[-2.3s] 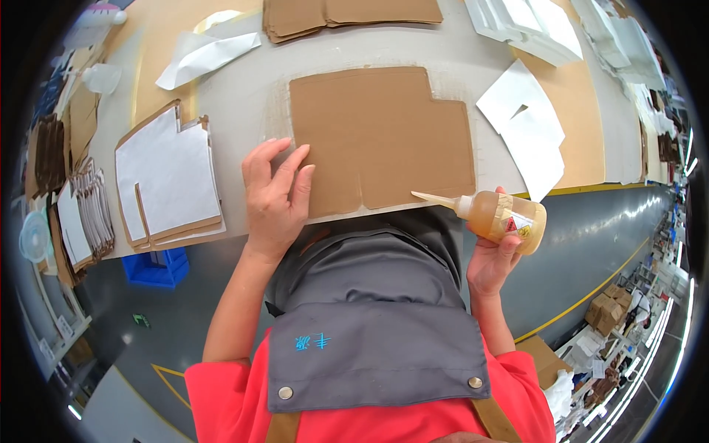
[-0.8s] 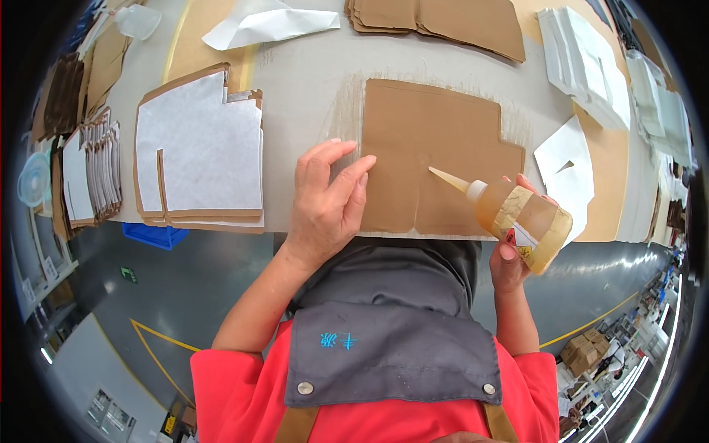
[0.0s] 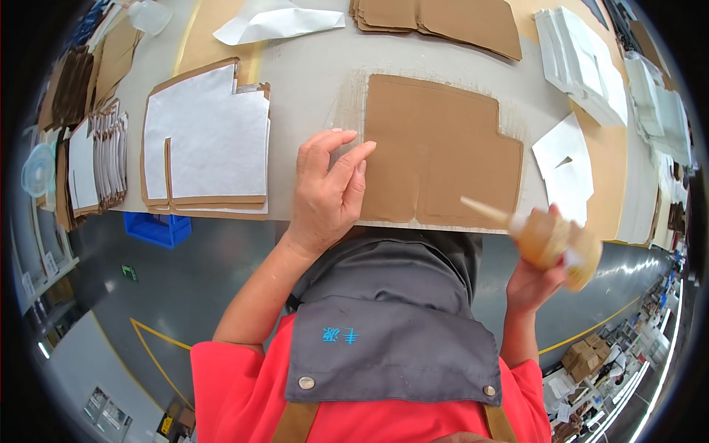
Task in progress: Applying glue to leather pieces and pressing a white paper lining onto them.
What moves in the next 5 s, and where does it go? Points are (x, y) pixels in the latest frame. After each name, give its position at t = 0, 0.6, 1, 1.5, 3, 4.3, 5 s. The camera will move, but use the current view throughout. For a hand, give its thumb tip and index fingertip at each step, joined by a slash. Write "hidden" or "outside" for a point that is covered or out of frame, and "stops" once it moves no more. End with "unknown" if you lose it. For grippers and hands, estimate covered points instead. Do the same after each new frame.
amber glue squeeze bottle: (554, 246) (518, 185) (510, 225) (477, 218) (478, 167) (613, 172) (619, 183)
white slotted paper sheet: (566, 169) (566, 169) (566, 169) (566, 169) (566, 169) (566, 169) (577, 185)
left hand: (357, 164)/(370, 147) (356, 166)/(370, 149) (355, 162)/(370, 146) (349, 159)/(364, 141) (344, 160)/(361, 141) (324, 159)/(337, 137) (556, 149)/(571, 111)
right hand: (550, 277)/(566, 217) (522, 203)/(533, 153) (512, 254)/(525, 189) (484, 247)/(495, 178) (492, 190)/(491, 134) (606, 169)/(625, 171) (590, 155)/(589, 152)

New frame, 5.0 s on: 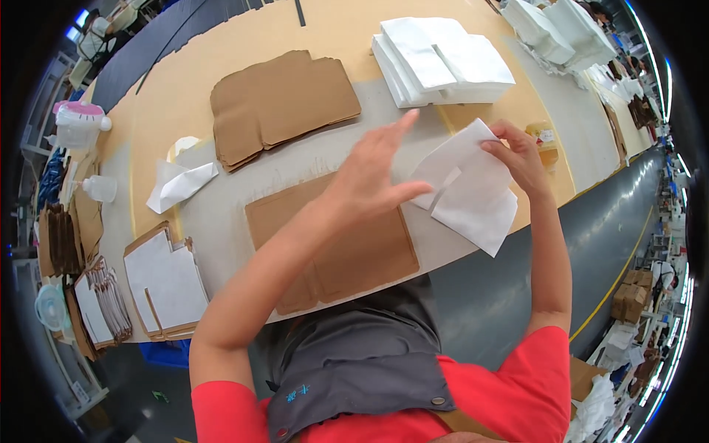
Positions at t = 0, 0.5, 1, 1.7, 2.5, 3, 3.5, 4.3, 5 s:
white slotted paper sheet: (471, 188) (490, 197) (330, 267) (326, 241) (324, 241) (329, 238) (327, 239) (324, 238) (320, 240)
left hand: (419, 176)/(417, 129) (461, 187)/(472, 185) (284, 282)/(288, 269) (284, 249)/(285, 235) (282, 245)/(267, 220) (291, 256)/(281, 232) (291, 259)/(281, 234) (292, 276)/(276, 246) (288, 285)/(280, 254)
right hand: (479, 147)/(479, 143) (556, 207)/(523, 148) (396, 265)/(392, 251) (388, 235)/(388, 220) (389, 235)/(389, 218) (393, 231)/(393, 215) (396, 230)/(395, 214) (394, 231)/(394, 215) (391, 238)/(398, 220)

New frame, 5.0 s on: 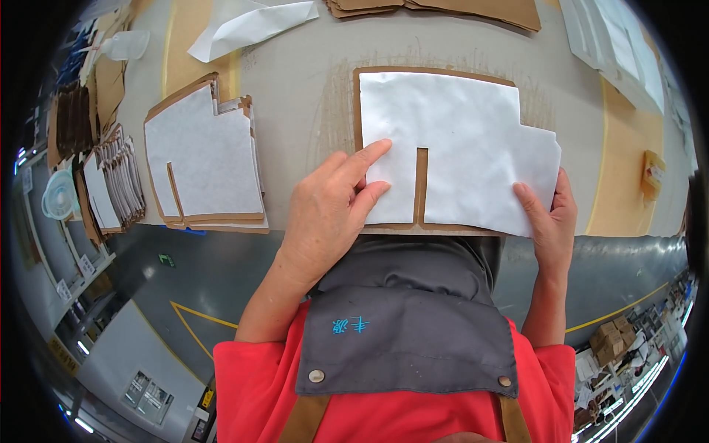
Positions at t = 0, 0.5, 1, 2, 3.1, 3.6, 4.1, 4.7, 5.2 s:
white slotted paper sheet: (454, 151) (456, 150) (461, 116) (443, 139) (443, 139) (443, 139) (443, 139) (443, 139) (442, 147)
left hand: (380, 187)/(384, 145) (377, 186)/(384, 147) (465, 179)/(491, 148) (492, 208)/(522, 161) (392, 237)/(410, 190) (405, 202)/(419, 150) (410, 112)/(386, 54) (394, 166)/(357, 97) (367, 149)/(340, 98)
right hand: (520, 183)/(529, 165) (517, 185)/(532, 165) (530, 194)/(554, 170) (528, 201)/(554, 166) (436, 267)/(450, 191) (425, 261)/(437, 181) (456, 131)/(493, 67) (435, 127)/(441, 88) (418, 87)/(414, 81)

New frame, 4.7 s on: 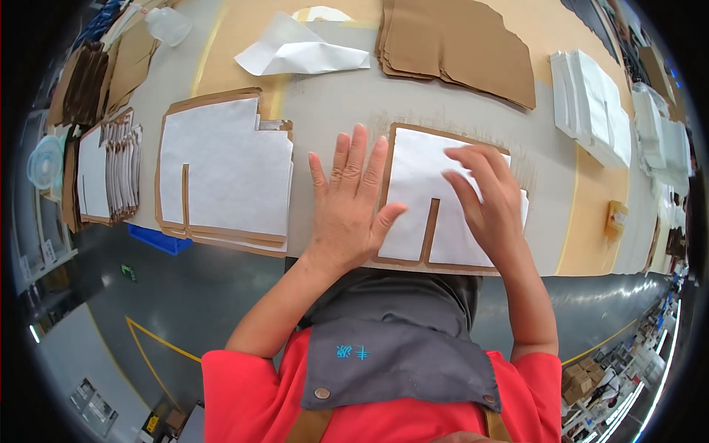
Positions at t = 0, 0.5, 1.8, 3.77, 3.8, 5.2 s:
brown leather piece: (431, 225) (431, 225) (431, 225) (424, 215) (424, 216) (181, 196)
white slotted paper sheet: (443, 194) (444, 199) (486, 294) (578, 206) stops
white paper lining: hidden hidden (455, 195) (448, 196) (448, 196) (223, 183)
left hand: (407, 211)/(385, 147) (391, 194)/(371, 146) (413, 171)/(402, 149) (374, 275)/(401, 252) (373, 274)/(399, 252) (170, 182)/(156, 164)
right hand: (446, 182)/(455, 151) (430, 147)/(428, 142) (501, 345)/(504, 344) (484, 149)/(496, 144) (484, 148)/(497, 143) (413, 69)/(418, 64)

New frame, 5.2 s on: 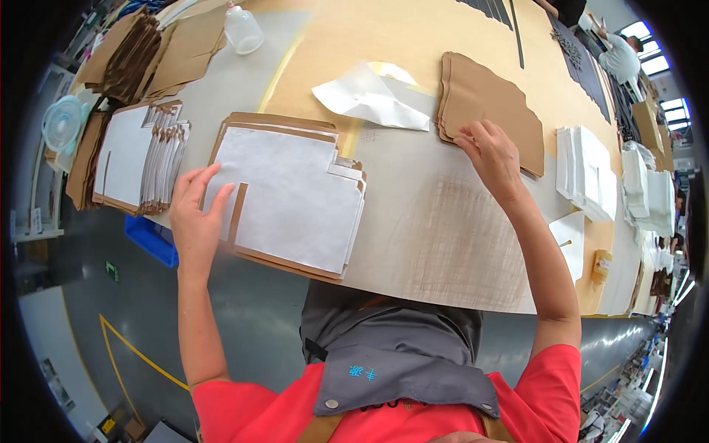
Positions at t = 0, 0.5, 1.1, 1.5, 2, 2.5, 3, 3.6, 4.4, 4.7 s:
amber glue squeeze bottle: (602, 266) (602, 266) (602, 266) (602, 266) (602, 266) (602, 263) (621, 272) (575, 247) (537, 239) (507, 245)
brown leather piece: (493, 109) (496, 110) (567, 98) (533, 185) (473, 243) stops
left hand: (226, 188)/(214, 165) (400, 142)/(399, 119) (550, 108)/(546, 104) (538, 176)/(540, 164) (428, 242)/(435, 211) (452, 312)/(474, 265) outside/(551, 436) outside (441, 262)/(449, 233) (443, 266)/(448, 235)
right hand: (461, 137)/(466, 134) (478, 133)/(479, 133) (556, 152)/(562, 144) (571, 214)/(558, 197) (517, 269)/(531, 249) (593, 261)/(612, 259) (623, 275)/(621, 270) (581, 267)/(577, 239) (526, 266)/(561, 211) (468, 277)/(529, 222)

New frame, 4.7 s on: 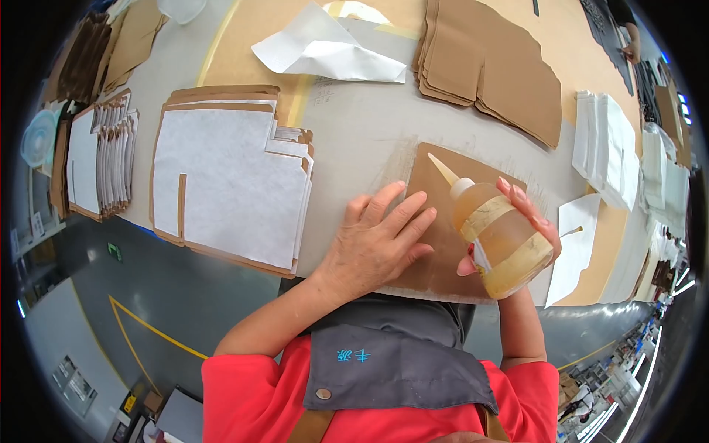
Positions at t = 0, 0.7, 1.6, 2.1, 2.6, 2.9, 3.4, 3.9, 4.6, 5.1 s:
amber glue squeeze bottle: (501, 238) (509, 248) (567, 261) (563, 282) (572, 294) (561, 318) (545, 340) (523, 327) (540, 301) (525, 294)
left hand: (421, 249)/(429, 214) (423, 252)/(426, 214) (328, 209)/(343, 192) (335, 207)/(347, 193) (333, 202)/(345, 188) (336, 195)/(348, 181) (336, 192)/(349, 176) (343, 194)/(355, 181) (352, 200)/(363, 192) (354, 206)/(365, 195)
right hand: (447, 272)/(532, 216) (458, 275)/(542, 240) (531, 280)/(587, 250) (535, 304)/(584, 269) (557, 308)/(590, 282) (546, 331)/(580, 302) (534, 350)/(560, 324) (520, 338)/(538, 304) (521, 325)/(563, 258) (476, 322)/(545, 262)

